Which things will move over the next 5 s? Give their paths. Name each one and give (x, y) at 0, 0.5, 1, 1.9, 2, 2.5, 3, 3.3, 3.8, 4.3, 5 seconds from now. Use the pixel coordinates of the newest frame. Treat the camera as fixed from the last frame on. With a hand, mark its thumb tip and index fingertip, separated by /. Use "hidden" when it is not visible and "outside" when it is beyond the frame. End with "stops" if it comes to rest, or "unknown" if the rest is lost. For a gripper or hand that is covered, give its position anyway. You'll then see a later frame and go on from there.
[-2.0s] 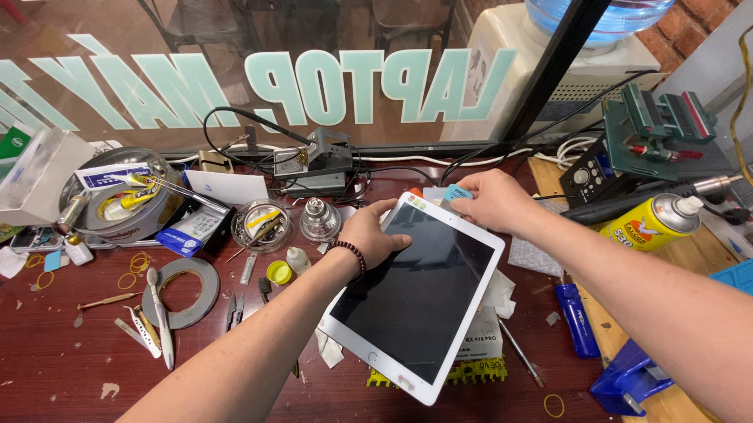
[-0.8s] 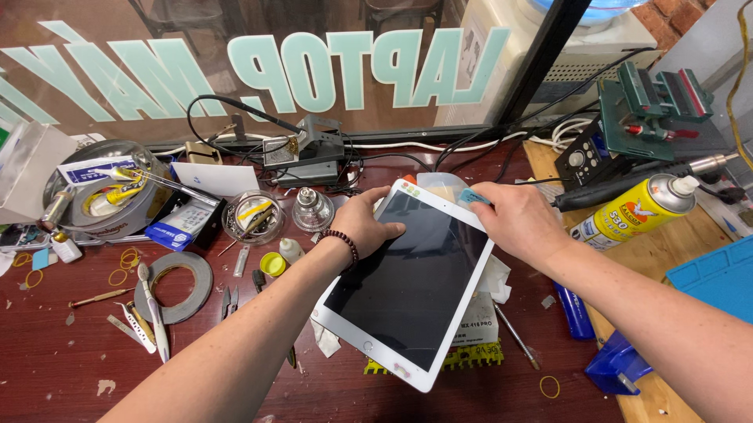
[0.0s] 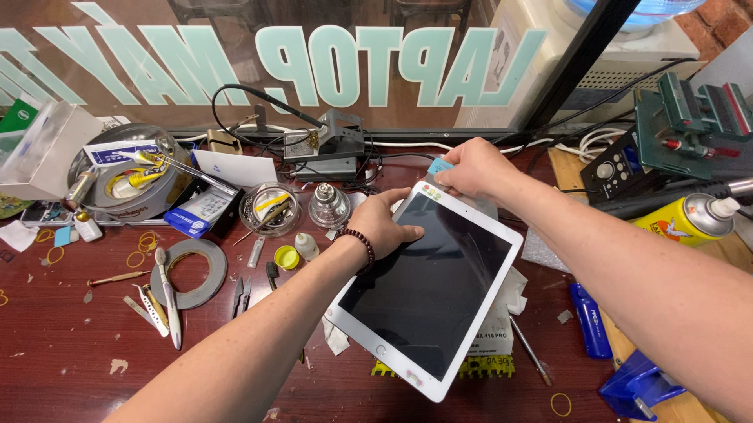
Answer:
white tablet with black screen: (426, 286) (424, 285) (421, 280) (343, 257) (339, 261) (362, 267) (418, 280) (418, 275) (420, 275) (420, 274) (411, 268)
small blue-handled pry blade: (439, 169) (442, 169) (516, 210) (502, 221) (507, 217) (492, 218) (503, 202) (492, 209) (494, 211) (493, 210) (484, 207)
left hand: (421, 237)/(408, 193) (406, 230)/(396, 220) (362, 291)/(375, 268) (264, 231)/(290, 234) (260, 229)/(284, 231) (298, 216)/(315, 222) (383, 216)/(384, 227) (395, 218)/(384, 219) (393, 169)/(373, 181) (360, 201)/(343, 183) (373, 235)/(350, 218)
right hand: (436, 176)/(434, 172) (440, 177)/(439, 163) (519, 209)/(512, 214) (500, 229)/(493, 226) (503, 222)/(497, 220) (488, 222)/(486, 220) (507, 212)/(503, 200) (496, 217)/(491, 205) (496, 218)/(492, 203) (497, 217)/(492, 203) (490, 214)/(486, 203)

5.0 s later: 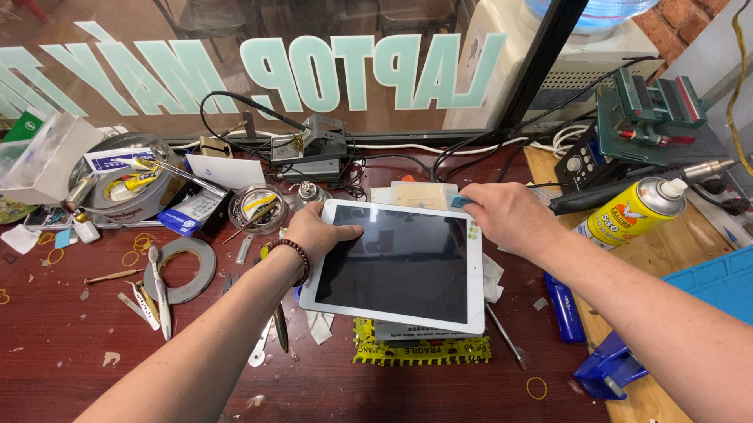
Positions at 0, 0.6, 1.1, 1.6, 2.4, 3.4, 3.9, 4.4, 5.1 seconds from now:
white tablet with black screen: (394, 263) (398, 267) (411, 272) (401, 266) stops
small blue-handled pry blade: (460, 201) (454, 205) (415, 203) (458, 206) (452, 204) (462, 208) (455, 205) (416, 200) (453, 207)
left hand: (358, 233)/(337, 218) (362, 234)/(343, 221) (376, 236)/(352, 220) (363, 234)/(340, 216) (360, 234)/(336, 220) (359, 236)/(336, 221) stops
right hand: (466, 208)/(462, 197) (460, 210)/(456, 199) (425, 209)/(423, 201) (468, 211)/(466, 202) (454, 210)/(451, 200) (469, 212)/(467, 202) (461, 211)/(458, 201) (423, 207)/(422, 200) (461, 211)/(456, 202)

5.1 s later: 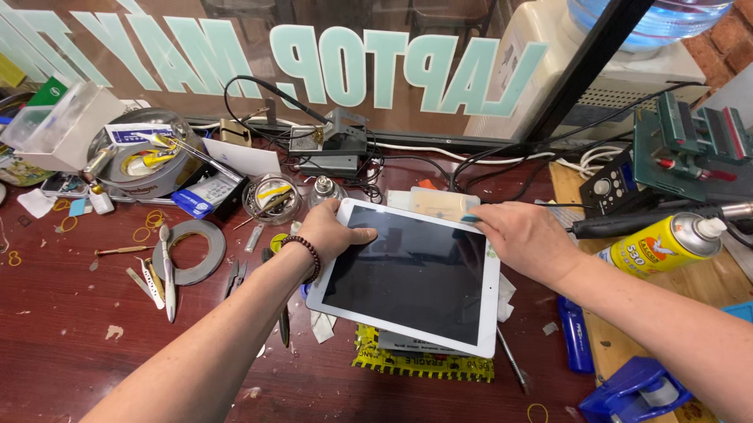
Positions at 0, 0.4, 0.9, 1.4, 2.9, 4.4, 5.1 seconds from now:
white tablet with black screen: (406, 273) (405, 274) (406, 272) (395, 271) (388, 279) (416, 264) (419, 268)
small blue-handled pry blade: (469, 219) (468, 217) (475, 218) (525, 238) (485, 262) (466, 205) (450, 206)
left hand: (373, 236)/(354, 219) (374, 235)/(351, 216) (372, 236)/(351, 218) (369, 231)/(340, 199) (467, 238)/(467, 235) (375, 243)/(375, 234) (376, 247)/(377, 238)
right hand: (478, 223)/(473, 213) (476, 224)/(473, 214) (480, 223)/(479, 213) (521, 241)/(518, 245) (482, 266)/(481, 264) (474, 211)/(470, 199) (460, 212)/(454, 201)

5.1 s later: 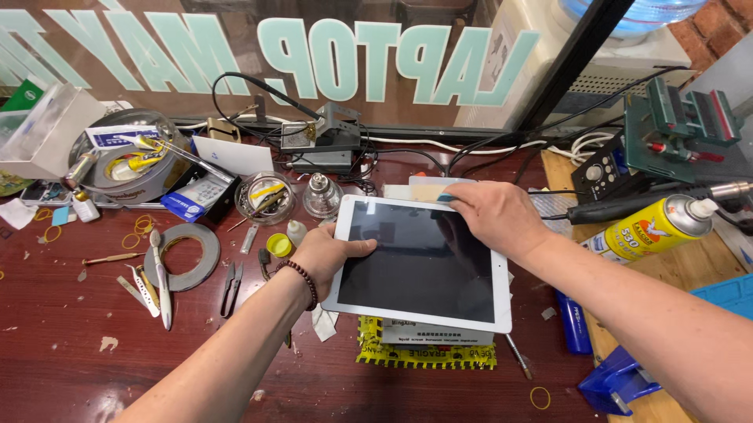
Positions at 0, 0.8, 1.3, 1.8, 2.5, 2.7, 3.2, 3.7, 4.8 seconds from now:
white tablet with black screen: (418, 261) (418, 260) (413, 260) (412, 267) (409, 272) (407, 269) (403, 266) (426, 267) (447, 274)
small blue-handled pry blade: (446, 197) (422, 185) (464, 203) (462, 210) (456, 215) (461, 200) (425, 197) (450, 154) (338, 171)
left hand: (374, 242)/(375, 233) (374, 243)/(370, 235) (364, 237)/(341, 217) (452, 249)/(434, 230) (426, 222)/(428, 217) (426, 213)/(430, 207) (369, 223)/(337, 193) (358, 213)/(363, 211) (384, 243)/(395, 238)
right hand: (457, 204)/(450, 192) (425, 190)/(420, 178) (472, 210)/(466, 196) (472, 215)/(467, 203) (471, 222)/(466, 209) (463, 204)/(459, 192) (430, 204)/(427, 192) (441, 167)/(441, 165) (344, 172)/(347, 169)

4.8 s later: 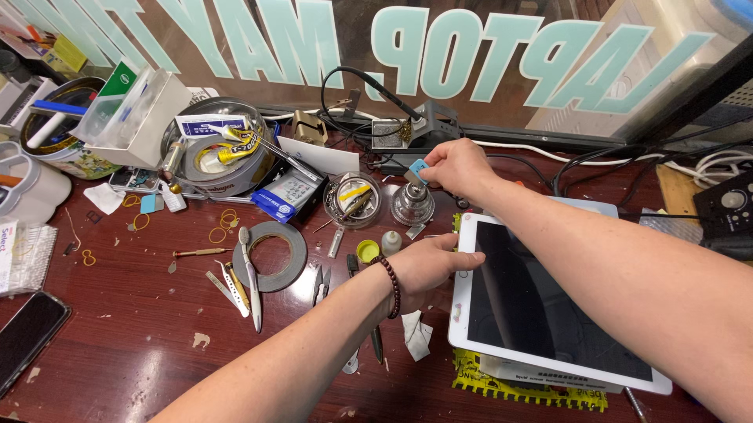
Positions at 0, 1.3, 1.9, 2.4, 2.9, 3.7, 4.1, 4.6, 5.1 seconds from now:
white tablet with black screen: (551, 300) (512, 281) (510, 280) (513, 282) (526, 287) (527, 283) (516, 281) stops
small blue-handled pry blade: (416, 172) (573, 208) (572, 208) (572, 215) (478, 200) (485, 198) (594, 219) (581, 206) (559, 223)
left hand: (479, 259)/(486, 252) (453, 241)/(455, 232) (452, 241)/(453, 233) (462, 250)/(462, 233) (471, 255)/(466, 235) (472, 251)/(463, 236) (462, 250)/(461, 238) stops
right hand: (423, 173)/(426, 170) (580, 212)/(576, 199) (577, 211)/(572, 198) (574, 221)/(569, 204) (482, 204)/(480, 195) (490, 204)/(491, 197) (601, 225)/(594, 212) (579, 213)/(569, 213) (567, 226)/(564, 219)

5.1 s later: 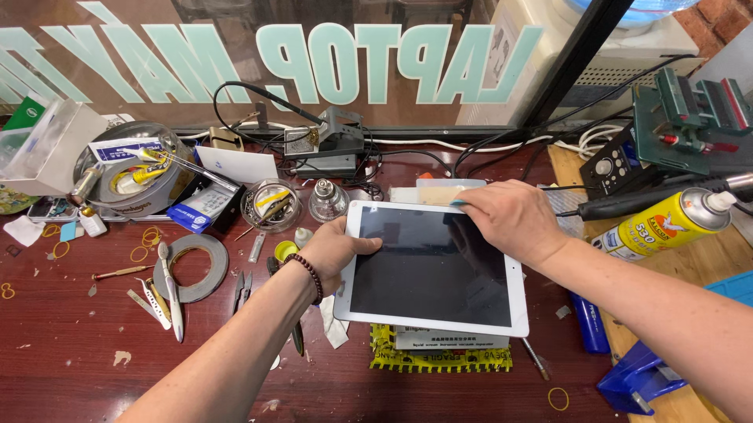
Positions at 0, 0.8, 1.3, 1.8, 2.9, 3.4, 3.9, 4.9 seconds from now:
white tablet with black screen: (431, 266) (429, 263) (431, 263) (433, 263) (435, 264) (432, 262) (434, 262) (457, 278)
small blue-handled pry blade: (459, 204) (490, 197) (492, 200) (501, 200) (505, 197) (499, 198) (497, 197) (344, 175)
left hand: (379, 242)/(380, 229) (378, 240)/(380, 229) (378, 240)/(379, 229) (383, 239)/(384, 226) (381, 242)/(381, 231) (379, 240)/(380, 227) (381, 240)/(380, 229) (396, 252)/(401, 244)
right hand: (465, 207)/(463, 201) (498, 204)/(493, 193) (500, 209)/(499, 200) (506, 205)/(503, 197) (511, 205)/(505, 195) (501, 205)/(499, 195) (500, 203)/(496, 191) (346, 180)/(350, 177)

